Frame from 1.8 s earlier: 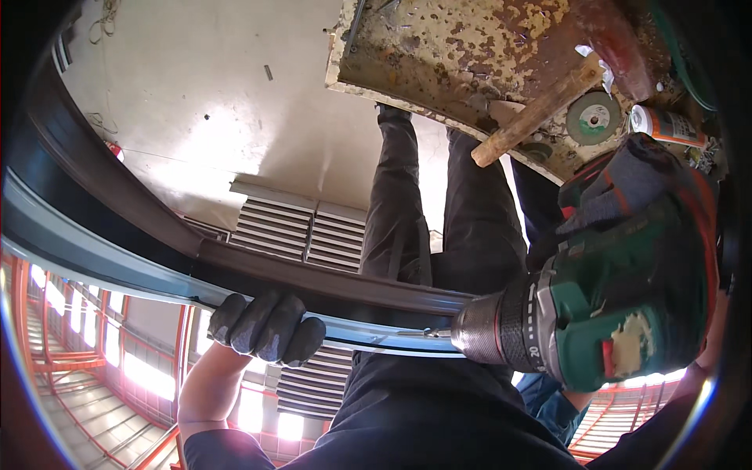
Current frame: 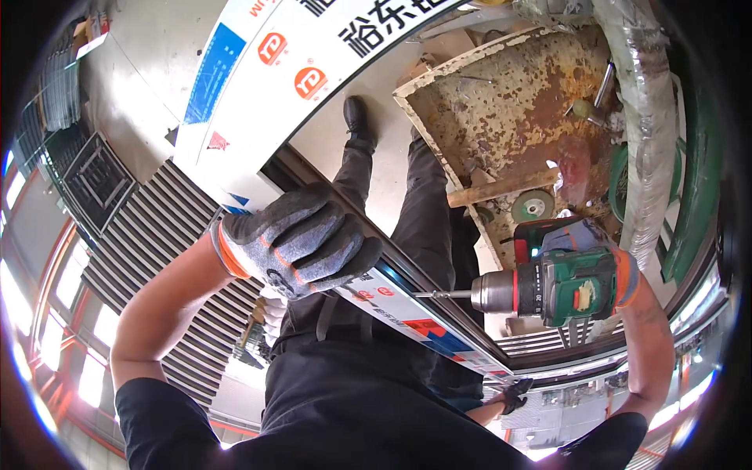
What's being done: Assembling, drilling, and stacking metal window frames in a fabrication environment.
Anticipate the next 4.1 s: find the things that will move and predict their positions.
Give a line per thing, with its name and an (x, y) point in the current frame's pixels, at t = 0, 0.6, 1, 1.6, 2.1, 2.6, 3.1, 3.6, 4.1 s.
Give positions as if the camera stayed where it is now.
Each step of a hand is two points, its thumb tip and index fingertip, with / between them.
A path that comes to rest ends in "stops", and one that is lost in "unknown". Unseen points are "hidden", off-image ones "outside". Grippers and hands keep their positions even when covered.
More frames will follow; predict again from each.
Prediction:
green cordless drill: hidden (548, 283) (552, 284) (539, 280) (523, 281) (502, 273) (525, 260) (529, 317) (517, 309)
metal window frame with printed tape: (382, 288) (369, 284) (373, 283) (377, 286) (386, 287) (487, 207) (666, 242) stops
left hand: (321, 259)/(356, 249) (327, 271)/(373, 251) (341, 265)/(376, 250) (335, 262)/(372, 250) (342, 259)/(381, 246) (331, 278)/(376, 249) (637, 228)/(672, 216) (614, 155)/(614, 147) (637, 179)/(647, 172)

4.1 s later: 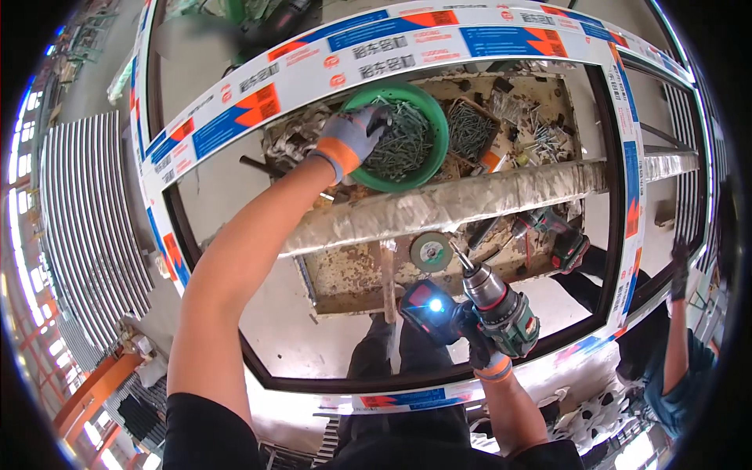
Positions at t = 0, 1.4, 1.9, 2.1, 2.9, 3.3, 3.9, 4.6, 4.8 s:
green cordless drill: (488, 315) (354, 375) (342, 331) (334, 324) (304, 338) (298, 335) (298, 337) stops
metal window frame with printed tape: (435, 59) (435, 59) (435, 59) (371, 230) (197, 301) (198, 302) (196, 309) stops
long metal screw: hidden (270, 364) (260, 318) (252, 313) (227, 315) (222, 310) (221, 314) (227, 316) (227, 318)
left hand: (382, 135)/(377, 113) (271, 368)/(271, 358) (195, 271)/(178, 248) (206, 258)/(197, 233) (195, 268)/(190, 245) (195, 268)/(190, 245) (192, 269)/(186, 244) (199, 267)/(195, 242) (199, 268)/(195, 243)
right hand: (461, 321)/(465, 322) (356, 392)/(328, 357) (335, 349)/(323, 338) (329, 344)/(320, 330) (306, 340)/(290, 315) (302, 337)/(287, 312) (300, 334)/(283, 311) (305, 336)/(286, 313) (307, 338)/(289, 316)

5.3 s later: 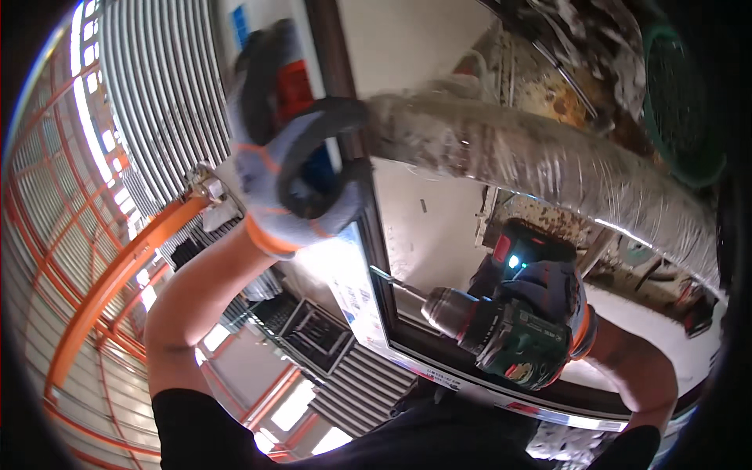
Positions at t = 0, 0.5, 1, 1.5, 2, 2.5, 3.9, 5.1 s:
green cordless drill: (511, 329) (513, 324) (511, 307) (505, 307) (496, 298) (499, 272) (532, 253) (532, 253)
metal window frame with printed tape: (358, 235) (351, 246) (345, 257) (358, 254) (366, 254) (356, 249) (568, 8) hidden
long metal screw: (381, 273) (400, 270) (399, 261) (409, 265) hidden hidden hidden hidden
left hand: (344, 160)/(357, 108) (352, 158)/(364, 112) (357, 162)/(359, 123) (356, 189)/(345, 143) (361, 190)/(350, 140) (363, 168)/(359, 125) (327, 272)/(318, 257) (307, 250)/(311, 249)
right hand: (509, 336)/(507, 287) (508, 325)/(508, 285) (507, 317)/(501, 264) (501, 317)/(502, 271) (481, 308)/(486, 269) (485, 281)/(474, 249) (477, 340)/(470, 323) (446, 269)/(504, 262)

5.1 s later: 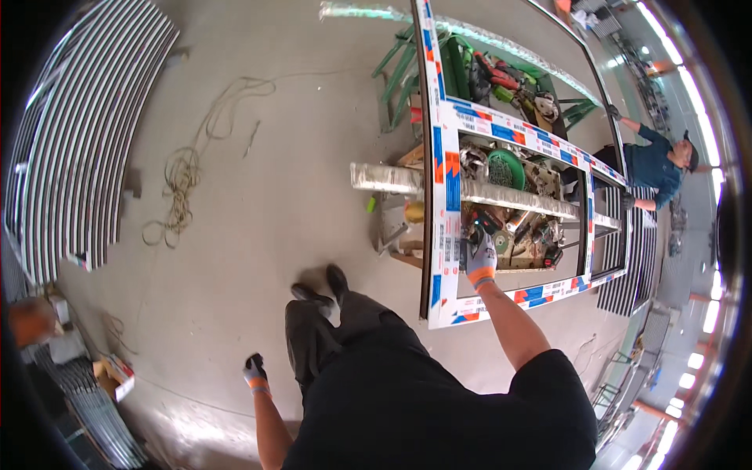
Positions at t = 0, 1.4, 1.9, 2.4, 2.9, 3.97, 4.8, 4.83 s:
metal window frame with printed tape: (523, 139) (527, 80) (533, 75) (543, 94) (556, 42) (593, 72) (548, 60) (548, 62)
left hand: (253, 353)/(255, 352) (250, 89)/(251, 93) (381, 35)/(380, 40) (413, 26)/(420, 37) outside outside/(507, 0) (394, 33)/(418, 29) (394, 31)/(418, 26)
right hand: (459, 246)/(479, 230) (425, 96)/(445, 101) (418, 92)/(435, 106) (415, 91)/(430, 102) (436, 40)/(456, 48) unknown

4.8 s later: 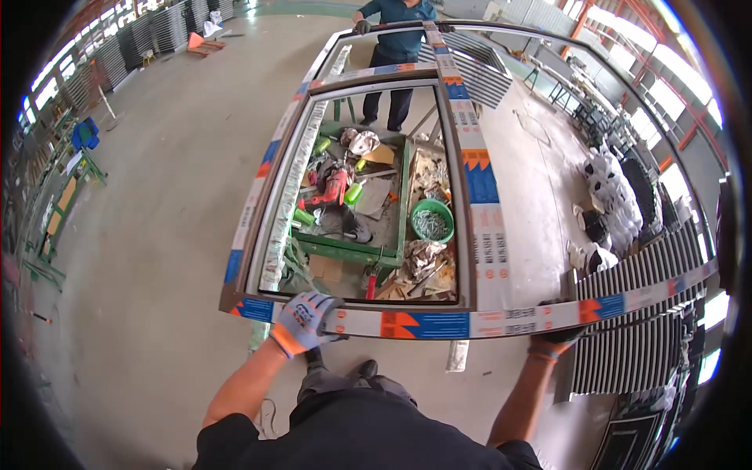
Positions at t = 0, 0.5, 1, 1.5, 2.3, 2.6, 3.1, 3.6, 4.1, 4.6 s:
metal window frame with printed tape: (476, 164) (442, 184) (443, 201) (436, 206) stops
dirty white rag: (425, 261) (425, 261) (425, 261) (425, 261) (425, 261) (425, 261) (425, 261) (425, 261) (456, 250) (462, 318)
left hand: (338, 335)/(333, 301) (305, 338)/(302, 308) (291, 242)/(291, 187) (324, 224)/(317, 161) unknown
right hand: (587, 317)/(570, 302) (481, 342)/(471, 330) (482, 352)/(467, 340) (499, 358)/(479, 362) (500, 337)/(500, 332) (489, 320)/(491, 317) (482, 318)/(484, 318) (435, 275)/(440, 274) (480, 243)/(480, 238) (492, 328)/(498, 325)

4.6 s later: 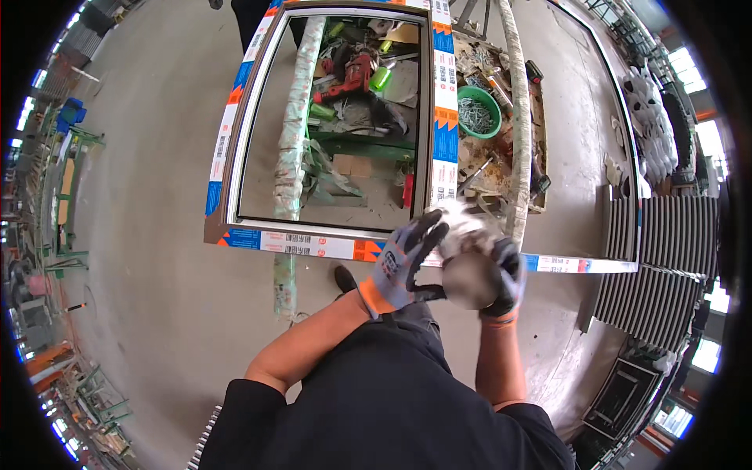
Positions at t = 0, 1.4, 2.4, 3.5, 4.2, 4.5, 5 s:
dirty white rag: (464, 241) (337, 241) (319, 250) (396, 218) (405, 215) (406, 113) (412, 178)
left hand: (437, 291)/(435, 229) (355, 247)/(338, 240) (325, 255)/(314, 244) (417, 215)/(402, 198) (418, 210)/(403, 200) (430, 109)/(415, 111) (418, 175)/(400, 160)
right hand: (485, 269)/(493, 265) (500, 242)/(497, 240) (492, 241)/(492, 242) (487, 247)/(490, 247) stops

